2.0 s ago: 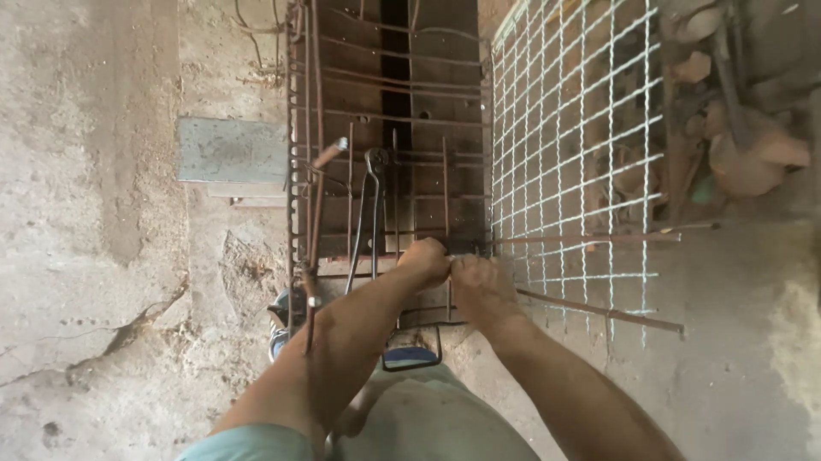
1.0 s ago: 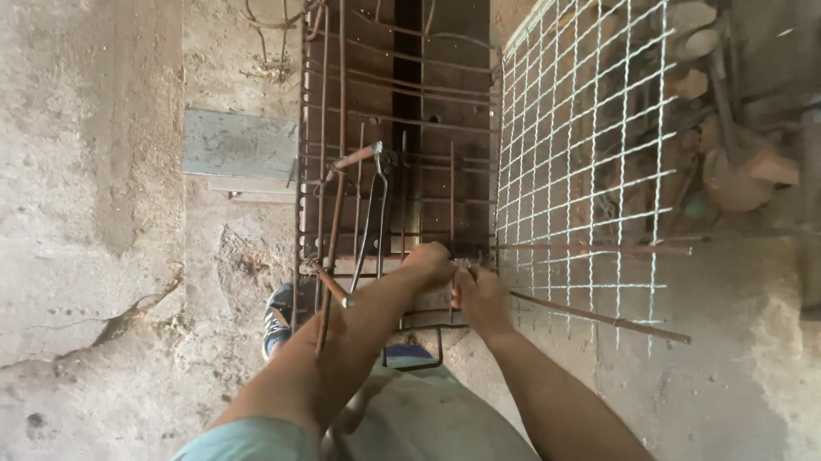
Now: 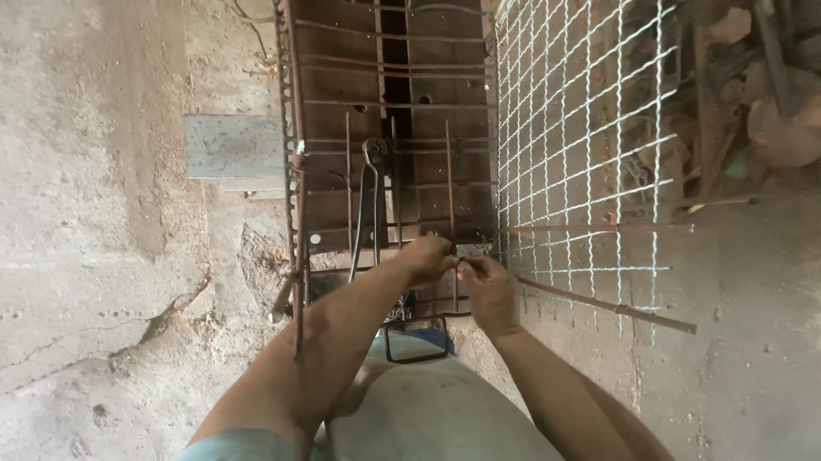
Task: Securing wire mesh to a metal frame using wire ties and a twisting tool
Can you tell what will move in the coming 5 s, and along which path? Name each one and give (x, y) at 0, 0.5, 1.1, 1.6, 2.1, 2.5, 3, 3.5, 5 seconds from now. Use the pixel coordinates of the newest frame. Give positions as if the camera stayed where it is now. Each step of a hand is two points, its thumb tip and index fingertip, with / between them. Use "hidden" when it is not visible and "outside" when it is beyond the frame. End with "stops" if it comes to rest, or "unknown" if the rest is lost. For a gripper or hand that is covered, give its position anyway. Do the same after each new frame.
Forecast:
long-handled steel pincers: (369, 202) (369, 202) (369, 202) (369, 202) (369, 202) (369, 202) (369, 202) (369, 202) (444, 347)
left hand: (456, 269)/(445, 266) (454, 267)/(455, 263) (459, 260)/(462, 258) (459, 254)/(460, 255) (454, 253)/(462, 254) (441, 256)/(445, 249) (412, 306)/(417, 287) (331, 379)/(347, 366) (461, 356)/(473, 335)
right hand: (460, 265)/(460, 264) (461, 272)/(463, 267) (462, 272)/(463, 270) (456, 278)/(459, 277) (460, 282)/(456, 272) (468, 280)/(468, 263) (463, 299)/(460, 282) (346, 277)/(366, 234) (480, 391)/(454, 340)

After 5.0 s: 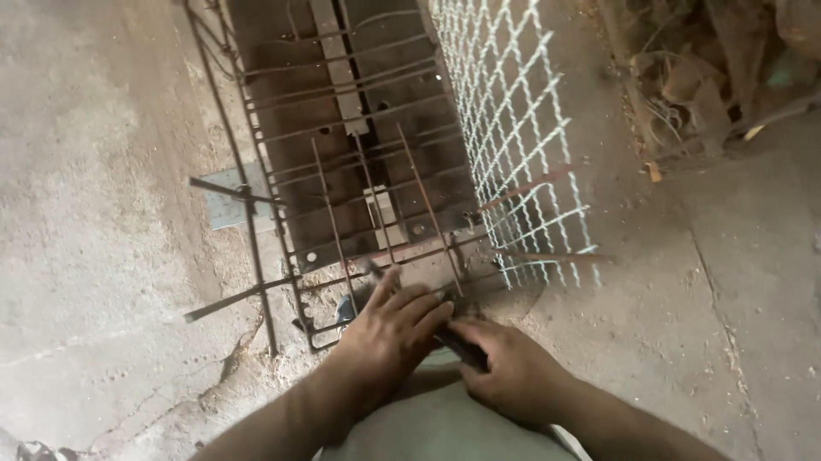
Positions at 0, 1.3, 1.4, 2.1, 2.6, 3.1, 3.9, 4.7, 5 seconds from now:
long-handled steel pincers: (443, 333) (449, 224) (449, 222) (462, 207) (464, 203) (467, 205) (466, 221) (493, 251) (486, 250)
left hand: (442, 337)/(448, 315) (455, 225)/(469, 236) (455, 220)/(469, 230) (479, 214)/(482, 233) (468, 216)/(460, 242) (465, 222)/(462, 238) (469, 253)/(450, 224) (477, 271)/(478, 265) (472, 265)/(476, 265)
right hand: (461, 366)/(435, 323) (494, 242)/(480, 200) (493, 237)/(479, 197) (478, 206)/(458, 173) (454, 194)/(431, 163) (435, 212)/(413, 163) (412, 243)/(403, 205) (420, 271)/(466, 235) (413, 277)/(468, 228)

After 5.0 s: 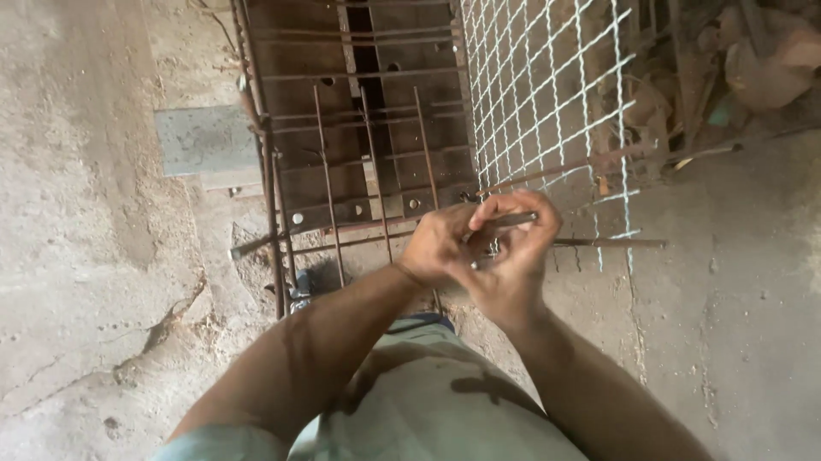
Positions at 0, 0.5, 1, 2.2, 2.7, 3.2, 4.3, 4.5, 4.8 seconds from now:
long-handled steel pincers: (485, 230) (495, 231) (478, 235) (453, 233) (465, 231) (466, 244) (513, 271) (525, 275) (531, 287)
thin rusty metal rod: (431, 187) (431, 187) (431, 187) (441, 189) (435, 187) (432, 186) (447, 191) (450, 191) (451, 199)
left hand: (488, 240)/(485, 241) (493, 251)/(494, 242) (480, 256)/(485, 249) (430, 276)/(428, 277) (428, 276)/(439, 266) (425, 269)/(426, 269) (446, 213)/(441, 202) (446, 190)/(443, 166) (443, 193)/(456, 148)
right hand: (441, 243)/(517, 196) (472, 234)/(523, 191) (484, 246)/(481, 223) (480, 249)/(459, 254) (502, 229)/(495, 216) (489, 274)/(483, 265) (511, 281)/(511, 280) (513, 280)/(518, 278) (521, 288)/(520, 280)

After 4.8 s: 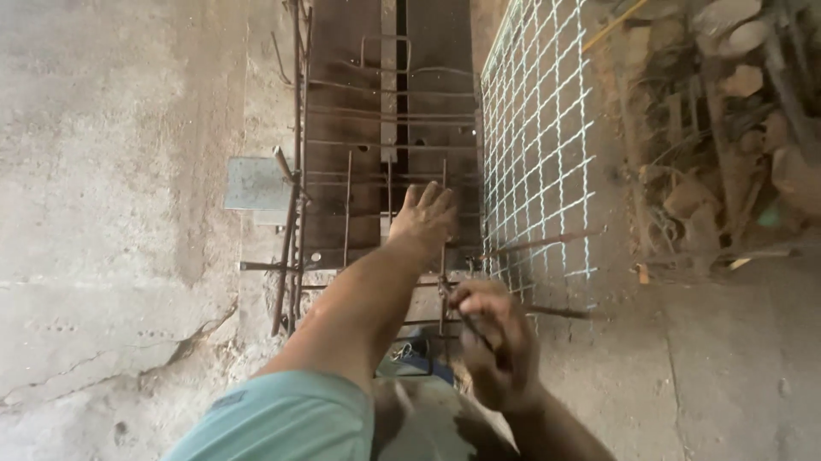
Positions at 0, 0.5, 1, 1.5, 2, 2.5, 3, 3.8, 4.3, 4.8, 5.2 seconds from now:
long-handled steel pincers: (471, 323) (467, 286) (452, 208) (443, 196) (448, 186) (445, 181) (489, 220) (481, 244) (471, 252) (466, 258) (472, 262)
left hand: (439, 242)/(457, 204) (440, 241)/(454, 197) (435, 215)/(439, 203) (433, 214)/(433, 201) (436, 203)/(435, 200) (433, 213)/(435, 202) (438, 213)/(437, 203) (443, 214)/(441, 206) (450, 253)/(448, 242) (486, 289)/(473, 273) (482, 289)/(478, 284)
right hand: (464, 323)/(460, 314) (466, 293)/(478, 267) (465, 191)/(470, 171) (459, 169)/(456, 148) (466, 159)/(462, 139) (462, 150)/(462, 133) (490, 194)/(510, 181) (460, 212)/(504, 195) (443, 220)/(492, 199) (433, 243)/(490, 216) (443, 257)/(477, 225)

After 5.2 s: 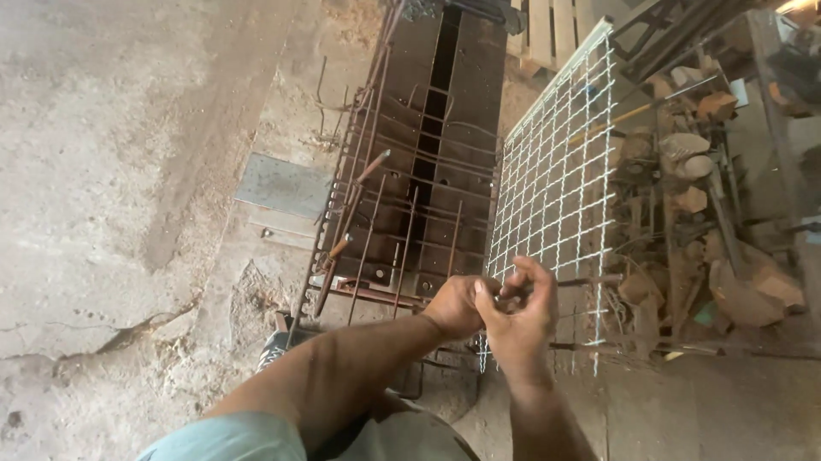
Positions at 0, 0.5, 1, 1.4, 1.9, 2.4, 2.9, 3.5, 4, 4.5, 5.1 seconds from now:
long-handled steel pincers: (500, 295) (502, 294) (503, 297) (505, 294) (492, 290) (482, 282) (393, 355) (357, 338) (334, 336) (326, 339) (306, 332)
left hand: (500, 322)/(495, 317) (490, 306)/(488, 313) (498, 315)/(492, 314) (496, 317)/(495, 315) (500, 270)/(493, 296) (474, 268)/(497, 275) (378, 348)/(397, 357) (344, 336)/(370, 347) (315, 337)/(343, 348) (307, 342)/(338, 352) (286, 335)/(318, 345)
right hand: (481, 284)/(519, 262) (481, 282)/(526, 271) (490, 287)/(521, 267) (489, 277)/(526, 269) (513, 296)/(549, 266) (494, 334)/(482, 309) (455, 318)/(454, 309) (439, 298)/(440, 302) (433, 292)/(430, 304) (430, 291)/(432, 300) (430, 300)/(438, 304)

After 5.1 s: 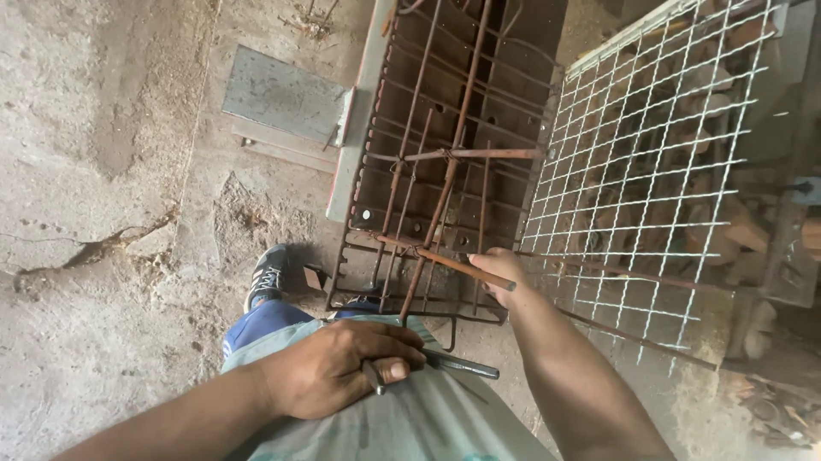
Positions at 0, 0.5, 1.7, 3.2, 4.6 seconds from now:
long-handled steel pincers: (418, 356) (416, 362) (469, 379) (455, 355) (465, 357)
left hand: (408, 369)/(425, 363) (403, 375)/(423, 371) (470, 392)/(467, 386) (456, 363)/(457, 363) (466, 368)/(464, 369)
right hand: (469, 256)/(477, 262) (474, 254)/(483, 255) (491, 281)/(490, 272) (497, 274)/(485, 274) (501, 276)/(482, 282)

